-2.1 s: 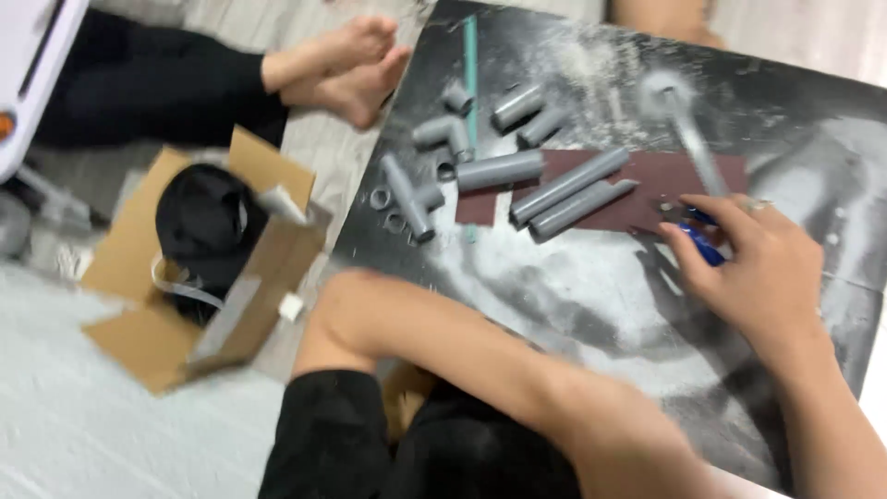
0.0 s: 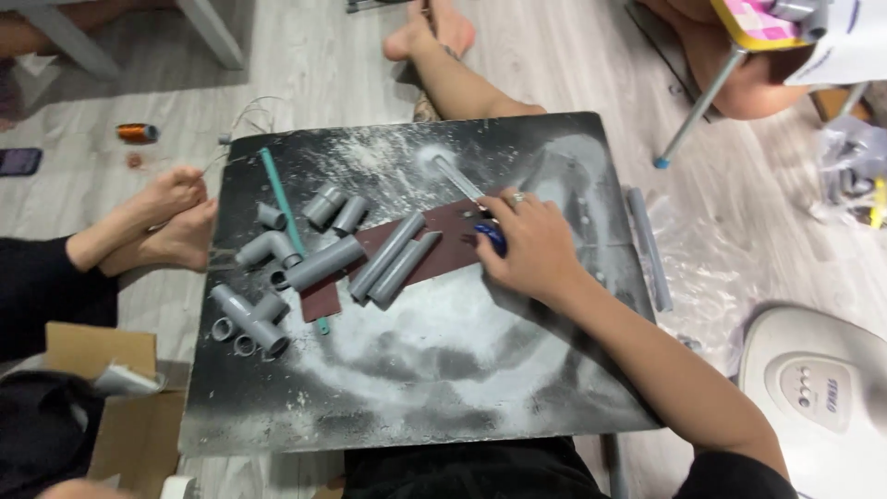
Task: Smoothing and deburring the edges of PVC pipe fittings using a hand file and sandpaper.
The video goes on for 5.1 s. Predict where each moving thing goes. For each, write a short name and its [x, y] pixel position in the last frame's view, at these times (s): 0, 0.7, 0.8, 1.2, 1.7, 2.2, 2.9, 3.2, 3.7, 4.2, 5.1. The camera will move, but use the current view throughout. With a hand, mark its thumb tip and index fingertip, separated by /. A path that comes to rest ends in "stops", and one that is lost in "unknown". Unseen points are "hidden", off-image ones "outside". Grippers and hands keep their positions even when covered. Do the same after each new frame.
blue-handled flush cutters: [489, 231] [497, 197] [492, 197] [489, 191] stops
short gray PVC pipe with slanted end: [270, 216] [270, 216] [270, 216] [270, 216] [297, 147] [380, 241] [389, 258] [393, 260] [396, 261] stops
right hand: [478, 238]/[478, 202] [499, 200]/[507, 181] [499, 201]/[506, 184] [499, 202]/[504, 186] [503, 201]/[508, 182] [456, 256]/[450, 226] [468, 239]/[452, 230] [462, 234]/[449, 229] [452, 218]/[447, 218] stops

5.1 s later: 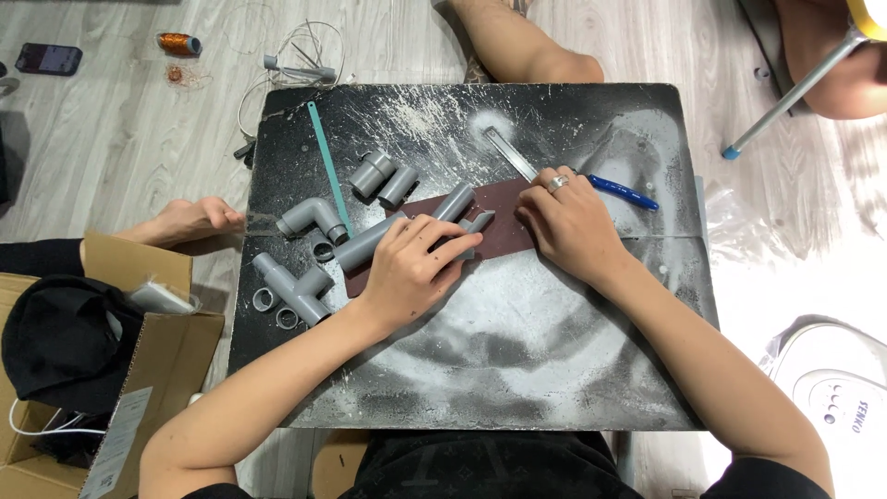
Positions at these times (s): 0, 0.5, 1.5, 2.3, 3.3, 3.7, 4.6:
flat metal file with black handle: [527, 171] [527, 171] [527, 171] [527, 171] [527, 171] [543, 187] [546, 201]
right hand: [518, 203]/[523, 205] [519, 205]/[524, 204] [528, 226]/[531, 222] [524, 212]/[534, 210] [544, 198]/[539, 188] [548, 200]/[548, 181] [545, 207]/[546, 183]

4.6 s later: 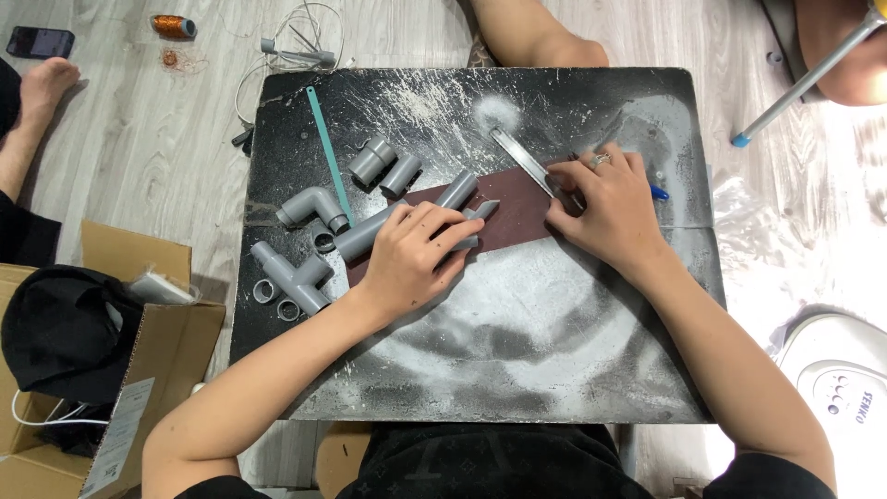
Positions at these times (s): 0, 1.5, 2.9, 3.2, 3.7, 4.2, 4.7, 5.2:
flat metal file with black handle: [553, 190] [558, 212] stops
short gray PVC pipe with slanted end: [467, 243] [465, 238] [478, 252] [477, 256] [478, 250] [475, 261] [489, 255] [478, 250]
left hand: [466, 240]/[482, 223] [459, 247]/[476, 220] [486, 257]/[488, 230] [486, 256]/[489, 234] [485, 261]/[486, 244] [459, 245]/[487, 245] [487, 266]/[488, 235] [486, 262]/[492, 222]
right hand: [549, 197]/[551, 172] [533, 133]/[527, 105] [503, 254]/[500, 242] [508, 258]/[500, 258] [501, 263]/[502, 259] [494, 268]/[498, 250] [507, 262]/[490, 237] [507, 260]/[501, 251]

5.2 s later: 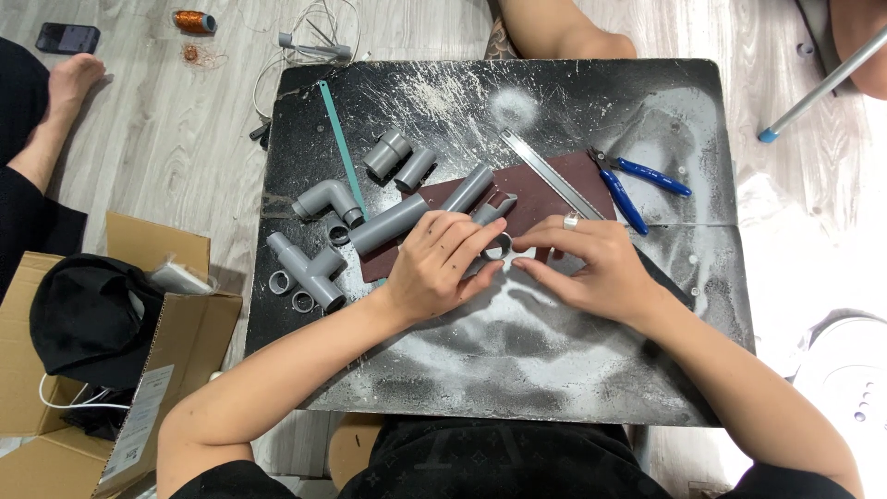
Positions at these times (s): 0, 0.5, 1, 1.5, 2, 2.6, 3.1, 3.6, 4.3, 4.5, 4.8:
flat metal file with black handle: [595, 215] [595, 215] [595, 215] [578, 206] [574, 201] [522, 236] [527, 228] [529, 220] [540, 210] [517, 237] [516, 241]
short gray PVC pipe with slanted end: [493, 247] [499, 257] [499, 253] [496, 249] [492, 245] [461, 238] [459, 223] [462, 217] stops
left hand: [501, 259]/[508, 218] [511, 264]/[519, 234] [506, 261]/[516, 230] [509, 262]/[498, 235] [498, 256]/[494, 238] [486, 232]/[471, 222] [478, 226]/[436, 231] [474, 224]/[433, 221] [477, 224]/[432, 233] [473, 225]/[427, 236] [470, 222]/[424, 236]
right hand: [522, 256]/[516, 248] [523, 248]/[517, 252] [552, 219]/[562, 217] [581, 213]/[581, 196] [579, 208]/[573, 187] [560, 242]/[528, 237] [560, 242]/[529, 231] [558, 240]/[534, 228] [561, 237]/[540, 221] [548, 253]/[525, 236] [547, 259]/[524, 242]

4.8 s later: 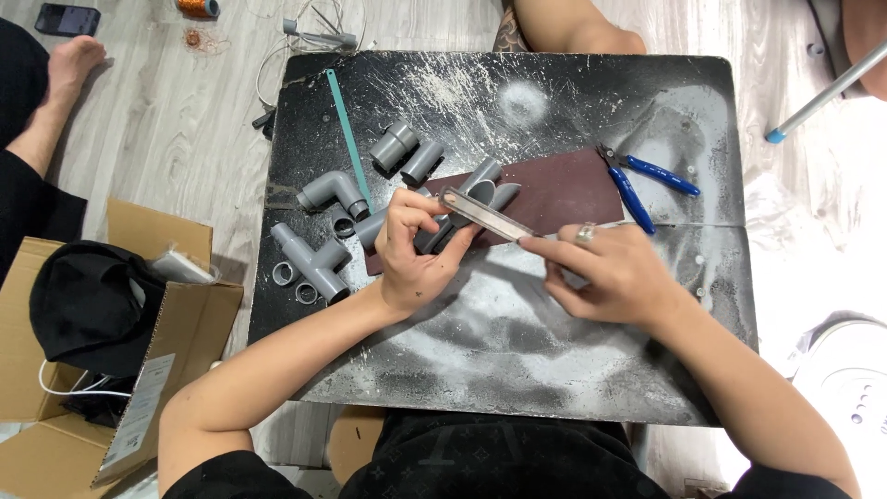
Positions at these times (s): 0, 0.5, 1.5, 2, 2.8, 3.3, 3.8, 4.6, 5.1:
flat metal file with black handle: [524, 236] [537, 213] [540, 231] [519, 236] [511, 245] stops
left hand: [475, 217]/[429, 230] [478, 217]/[434, 238] [478, 210]/[462, 212] [479, 214]/[464, 207] [475, 219]/[458, 217] [476, 220]/[458, 216] [478, 226]/[463, 222] [476, 233]/[462, 232] [478, 222]/[462, 221]
right hand: [552, 256]/[530, 238] [557, 246]/[535, 223] [559, 246]/[536, 230] [543, 252]/[513, 235] [537, 262]/[502, 241] [542, 264]/[508, 240] [536, 264]/[504, 237] stops

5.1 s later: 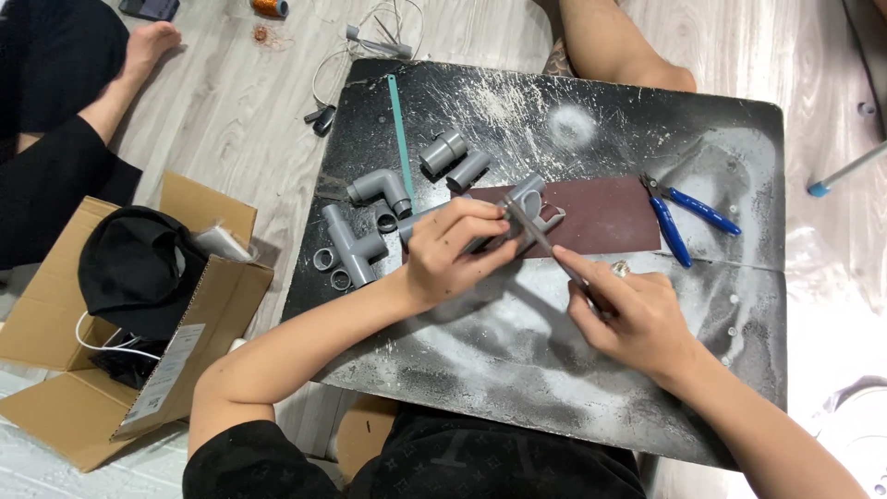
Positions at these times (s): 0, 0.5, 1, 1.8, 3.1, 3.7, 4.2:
blue-handled flush cutters: [679, 211] [679, 211] [679, 211] [673, 212] [598, 250] [595, 256] [603, 252]
flat metal file with black handle: [557, 255] [583, 253] [606, 245] [582, 217] stops
short gray PVC pipe with slanted end: [516, 215] [510, 207] [513, 205] [518, 200] [537, 231] stops
left hand: [523, 233]/[507, 230] [509, 210]/[516, 188] [518, 214]/[522, 184] [516, 220]/[518, 190] [535, 238]/[533, 218] stops
right hand: [578, 278]/[553, 249] [591, 260]/[572, 238] [605, 239]/[600, 217] [663, 240]/[692, 182] [582, 250]/[592, 220] [583, 258]/[592, 231] [583, 252]/[593, 222]

